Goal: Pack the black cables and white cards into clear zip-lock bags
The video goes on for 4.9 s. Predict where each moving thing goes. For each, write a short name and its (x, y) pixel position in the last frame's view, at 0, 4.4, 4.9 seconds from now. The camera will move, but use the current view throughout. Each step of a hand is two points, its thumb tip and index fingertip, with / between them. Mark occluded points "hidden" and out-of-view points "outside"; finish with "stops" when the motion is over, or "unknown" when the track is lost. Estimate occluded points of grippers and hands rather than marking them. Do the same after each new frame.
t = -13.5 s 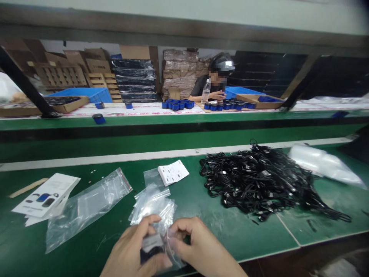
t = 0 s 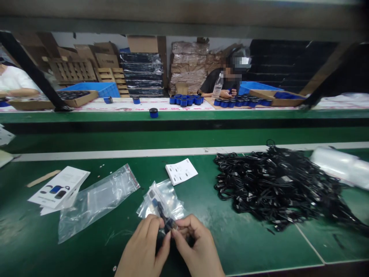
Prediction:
small clear zip-lock bag with printed card: (157, 209) (173, 265) hidden
right hand: (174, 229)/(174, 229) (176, 254)/(175, 264) (167, 201)/(173, 177)

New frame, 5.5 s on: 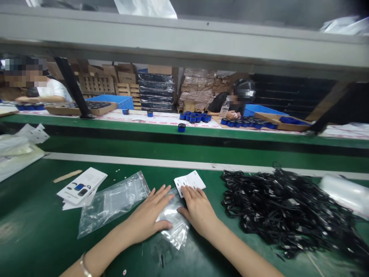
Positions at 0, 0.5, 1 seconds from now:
stack of small clear zip-lock bags: (173, 220) (178, 238) (184, 242)
right hand: (181, 206)/(180, 187) (191, 235)/(189, 222) (191, 230)/(191, 235)

